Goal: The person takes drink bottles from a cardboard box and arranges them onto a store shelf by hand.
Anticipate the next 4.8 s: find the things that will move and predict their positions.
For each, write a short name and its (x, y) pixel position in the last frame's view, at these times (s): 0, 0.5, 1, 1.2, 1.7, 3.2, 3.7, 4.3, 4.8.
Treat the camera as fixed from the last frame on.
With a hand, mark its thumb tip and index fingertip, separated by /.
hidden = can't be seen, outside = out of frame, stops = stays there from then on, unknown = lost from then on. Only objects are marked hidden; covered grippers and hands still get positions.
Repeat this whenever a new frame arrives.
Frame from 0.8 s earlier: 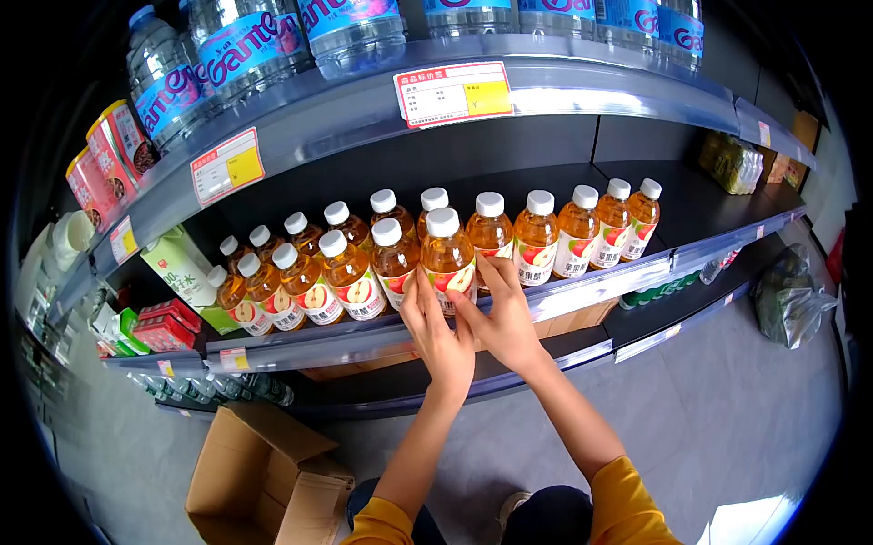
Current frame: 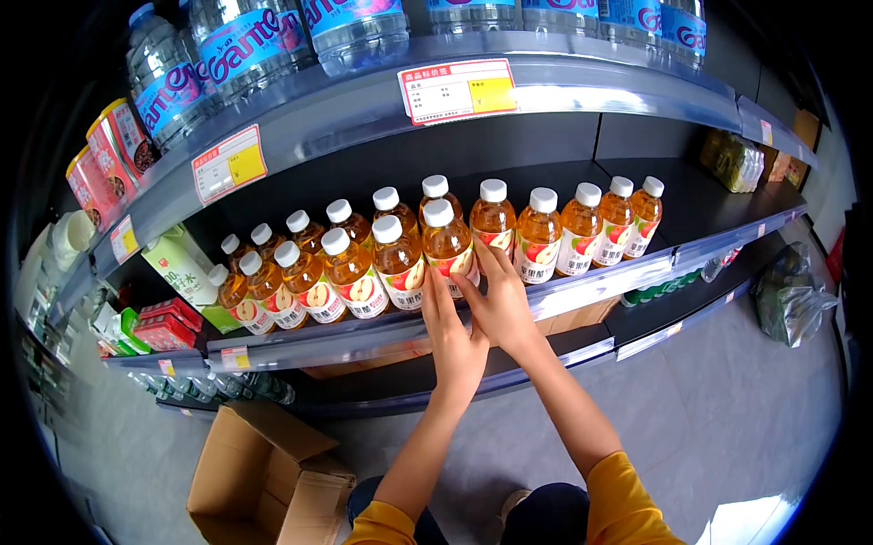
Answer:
apple drink bottle with white cap: (537, 237) (537, 237) (537, 237) (537, 237) (536, 236) (511, 240) (499, 238) (497, 235) (499, 242)
left hand: (483, 310)/(435, 268) (480, 322)/(446, 285) (526, 305)/(492, 265) (527, 302)/(491, 257) (542, 280)/(515, 236) (526, 289)/(489, 236) (532, 317)/(487, 267) (529, 312)/(484, 267) (535, 309)/(500, 268)
right hand: (458, 277)/(479, 236) (466, 282)/(483, 248) (566, 240)/(571, 229) (553, 266)/(569, 244) (547, 271)/(564, 242) (511, 272)/(527, 235) (499, 276)/(516, 234) (507, 269)/(516, 231) (531, 264)/(536, 236)

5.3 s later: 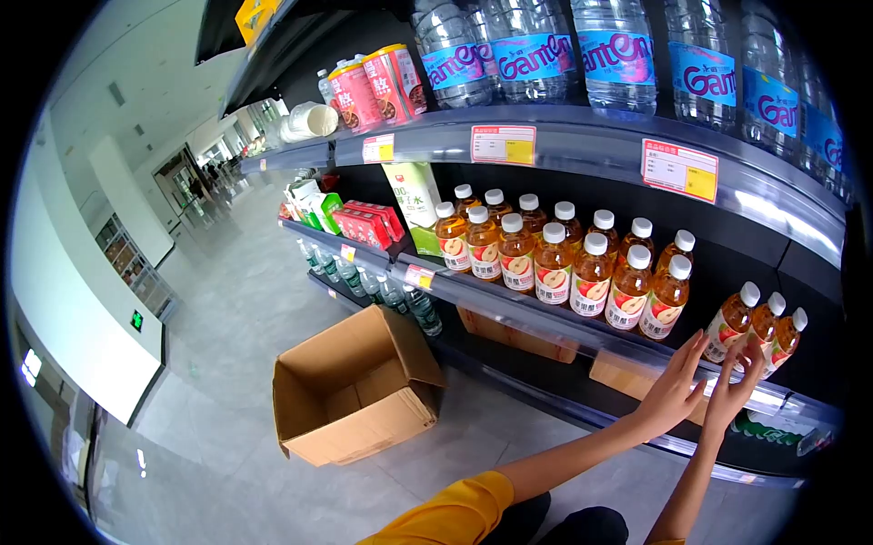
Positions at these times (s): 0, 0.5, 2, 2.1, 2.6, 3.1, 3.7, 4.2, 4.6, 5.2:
apple drink bottle with white cap: (730, 323) (740, 329) (712, 276) stops
apple drink bottle with white cap: (758, 328) (758, 328) (758, 328) (758, 328) (738, 324) (710, 313) (698, 310) stops
apple drink bottle with white cap: (782, 342) (782, 342) (782, 342) (782, 342) (782, 342) (782, 342) (777, 342) (748, 327) (731, 325) (730, 320)
left hand: (704, 380)/(705, 332) (722, 370)/(724, 327) (722, 370)/(725, 322) (740, 372)/(737, 320) (730, 349)/(728, 309) (697, 365)/(697, 320) (744, 392)/(754, 351) (724, 384)/(737, 335) (695, 380)/(691, 338) (657, 401)/(654, 362)
right hand: (735, 352)/(751, 338) (735, 365)/(753, 350) (748, 354)/(767, 343) (754, 363)/(768, 354) (735, 352)/(757, 334) (703, 338)/(727, 318) (761, 357)/(796, 342) (729, 346)/(763, 325) (711, 345)/(749, 324) (698, 380)/(727, 361)

